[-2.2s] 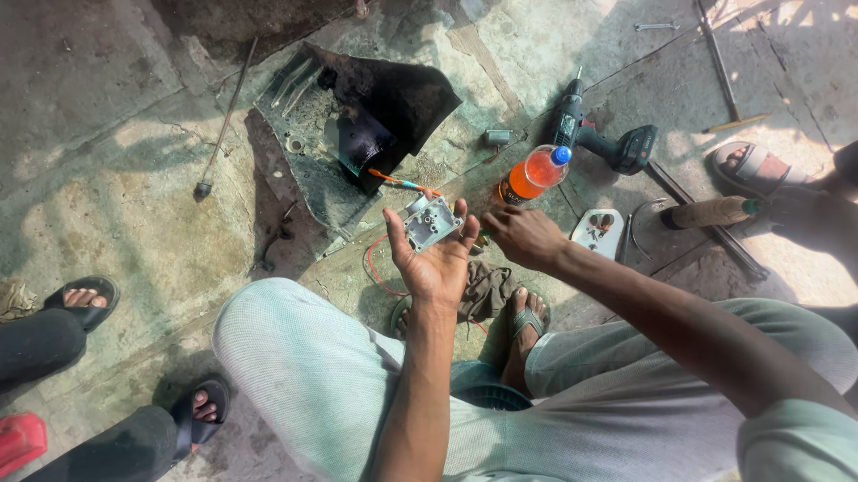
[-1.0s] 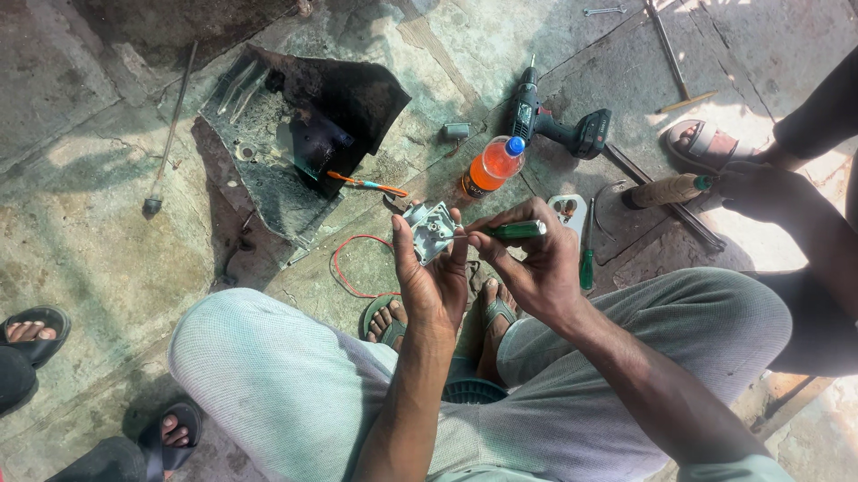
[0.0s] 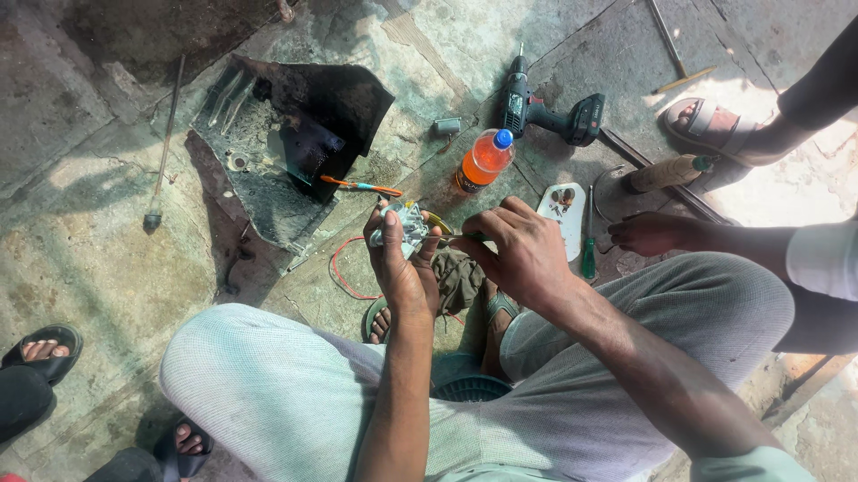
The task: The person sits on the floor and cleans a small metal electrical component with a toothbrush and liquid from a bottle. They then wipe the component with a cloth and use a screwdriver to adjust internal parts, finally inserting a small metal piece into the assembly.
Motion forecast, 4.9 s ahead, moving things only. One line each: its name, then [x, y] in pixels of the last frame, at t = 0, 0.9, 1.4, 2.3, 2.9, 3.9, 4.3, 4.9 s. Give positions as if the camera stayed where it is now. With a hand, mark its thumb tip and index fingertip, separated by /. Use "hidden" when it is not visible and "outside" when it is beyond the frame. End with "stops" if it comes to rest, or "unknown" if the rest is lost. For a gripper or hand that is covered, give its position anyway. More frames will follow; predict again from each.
short green-handled screwdriver: [472, 237] [468, 241] [454, 242] [471, 248] [459, 248] [448, 260] [463, 270] [462, 269]
left hand: [388, 215]/[387, 205] [401, 213]/[386, 206] [409, 214]/[393, 204] [409, 217]/[390, 204] [413, 220]/[391, 205] [369, 222]/[385, 209] stops
right hand: [456, 247]/[471, 234] [458, 249]/[473, 236] [460, 251]/[482, 247] [460, 256]/[476, 245] [462, 255]/[481, 253] [453, 270]/[465, 266] stops

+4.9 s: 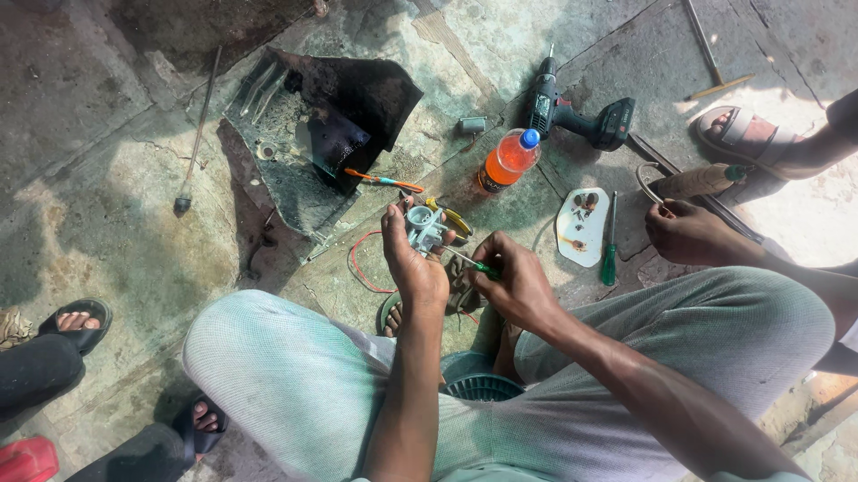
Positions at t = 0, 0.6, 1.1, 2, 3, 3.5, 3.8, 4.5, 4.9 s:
small silver metal component (carburetor body): [425, 229] [421, 230] [422, 230] [418, 230] [416, 230] stops
short green-handled screwdriver: [479, 265] [475, 265] [458, 256] [456, 257] [453, 236] hidden hidden hidden hidden
left hand: [388, 211]/[405, 199] [386, 212]/[405, 201] [387, 214]/[401, 203] [383, 215]/[401, 202] [383, 211]/[412, 202] [377, 212]/[406, 204] [372, 220]/[396, 210] [374, 215]/[399, 209] [379, 223]/[392, 214]
right hand: [467, 270]/[479, 260] [470, 270]/[478, 259] [464, 261]/[466, 270] [467, 253]/[461, 264] [466, 267]/[459, 246] [464, 275]/[441, 238] [466, 273]/[446, 245] [458, 264]/[441, 234] [451, 268]/[439, 231]

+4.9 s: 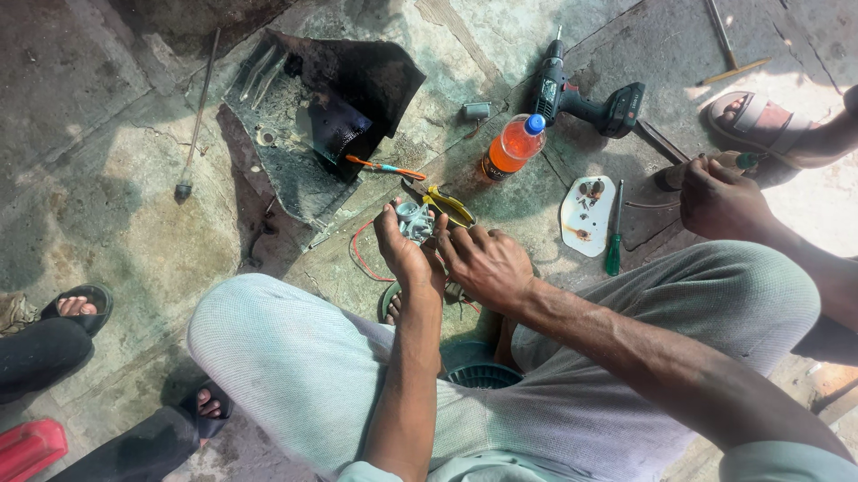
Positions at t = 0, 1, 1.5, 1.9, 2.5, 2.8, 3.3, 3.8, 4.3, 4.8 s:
small silver metal component (carburetor body): [416, 222] [417, 224] [414, 219] [410, 218] [416, 212] [428, 208] [451, 205] [464, 206] [472, 214] [467, 226]
left hand: [384, 210]/[397, 202] [390, 214]/[395, 207] [387, 208]/[401, 200] [381, 205]/[405, 196] [390, 197]/[408, 195] [404, 192]/[422, 192] [428, 188]/[444, 187] [440, 188]/[459, 185] [441, 194]/[463, 183] [434, 206]/[459, 193]
right hand: [456, 258]/[445, 220] [448, 263]/[443, 239] [458, 242]/[457, 235] [497, 241]/[498, 241] [456, 217]/[465, 217] [506, 204]/[509, 209] [593, 220]/[599, 217] [582, 220]/[582, 222] [519, 230]/[517, 212] [492, 251]/[488, 228]

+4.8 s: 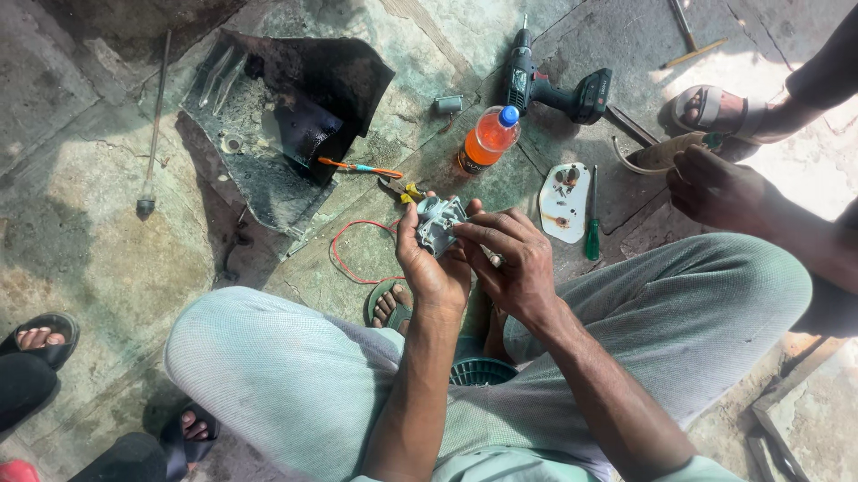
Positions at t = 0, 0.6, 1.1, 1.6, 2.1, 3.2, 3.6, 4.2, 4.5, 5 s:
small silver metal component (carburetor body): [440, 225] [440, 222] [442, 224] [442, 223] [429, 220] [414, 211] [417, 210] [409, 209] [410, 205] [386, 206]
left hand: [405, 208]/[429, 192] [409, 211]/[418, 195] [413, 212]/[419, 199] [416, 214]/[419, 202] [399, 208]/[409, 197] [386, 197]/[395, 188] [393, 193]/[401, 186] [384, 198]/[400, 190] [385, 193]/[401, 185] [349, 199]/[379, 185]
right hand: [466, 249]/[459, 226] [466, 241]/[464, 226] [469, 242]/[467, 228] [468, 236]/[473, 235] [458, 243]/[459, 228] [439, 226]/[445, 229] [441, 228]/[437, 230] [546, 199]/[549, 203] [591, 237]/[601, 235] [562, 240]/[569, 228]

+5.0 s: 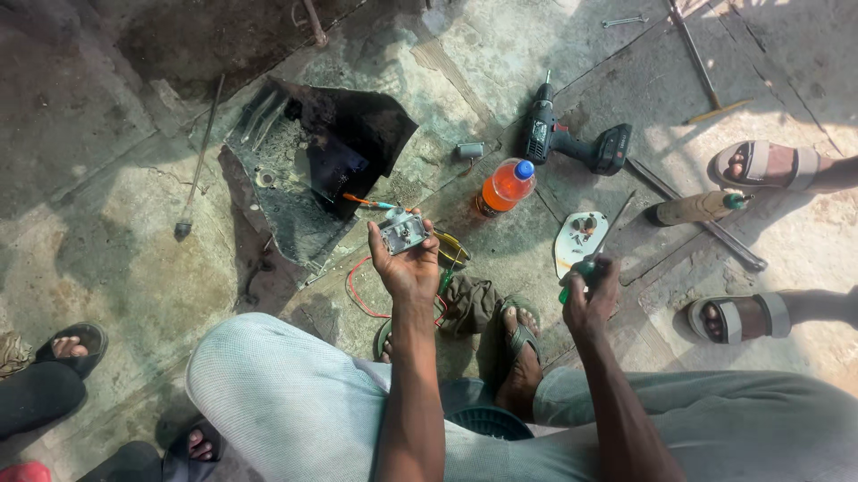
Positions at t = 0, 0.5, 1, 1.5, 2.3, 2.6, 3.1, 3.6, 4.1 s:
small silver metal component (carburetor body): [402, 232] [394, 232] [388, 229] [364, 237] [371, 237] stops
long green-handled screwdriver: [598, 250] [491, 328] [495, 350] [447, 334] [437, 329] stops
left hand: [367, 224]/[397, 211] [354, 229]/[384, 202] [350, 229]/[380, 205] [329, 242]/[345, 212] [332, 240]/[352, 222] [338, 234]/[353, 218] [342, 233]/[354, 219] stops
right hand: [578, 275]/[587, 263] [523, 355]/[504, 318] [516, 352]/[496, 349] [462, 353]/[461, 332] [455, 350]/[453, 328] stops

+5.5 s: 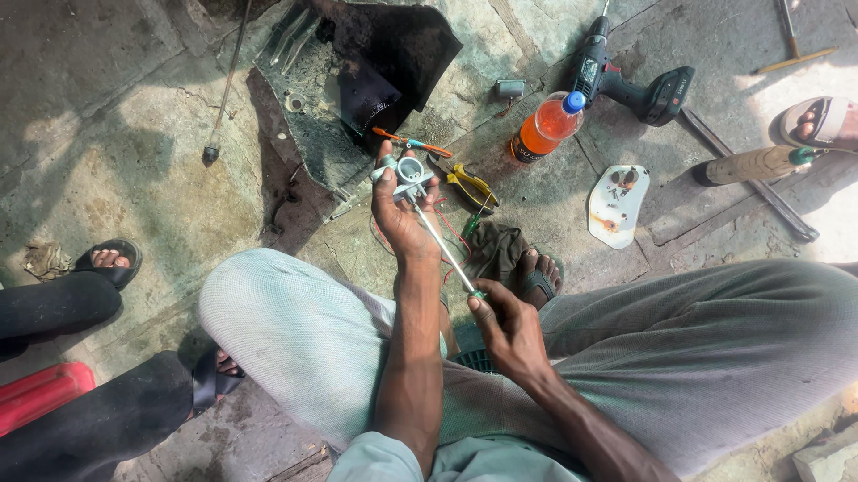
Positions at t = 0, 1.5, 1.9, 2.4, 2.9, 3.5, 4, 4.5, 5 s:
small silver metal component (carburetor body): [408, 178] [409, 185] [409, 184] [405, 181] [405, 177] [394, 177] [388, 176] [387, 178] [408, 178]
long green-handled screwdriver: [466, 284] [463, 301] [464, 303] [459, 295] [457, 294] [450, 295] [445, 293] [438, 284] [531, 242]
left hand: [386, 174]/[387, 144] [377, 181]/[392, 145] [379, 181]/[394, 145] [378, 178]/[389, 146] [376, 175]/[385, 147] [364, 176]/[375, 149] [358, 175]/[368, 146] [359, 172]/[375, 152] [368, 170]/[403, 153]
right hand: [474, 300]/[470, 287] [475, 309]/[470, 331] [469, 317]/[466, 332] [471, 313]/[456, 313] [468, 310]/[452, 316] [462, 307]/[447, 321] [459, 304]/[443, 320] [457, 295]/[442, 308] [532, 261]/[539, 254]

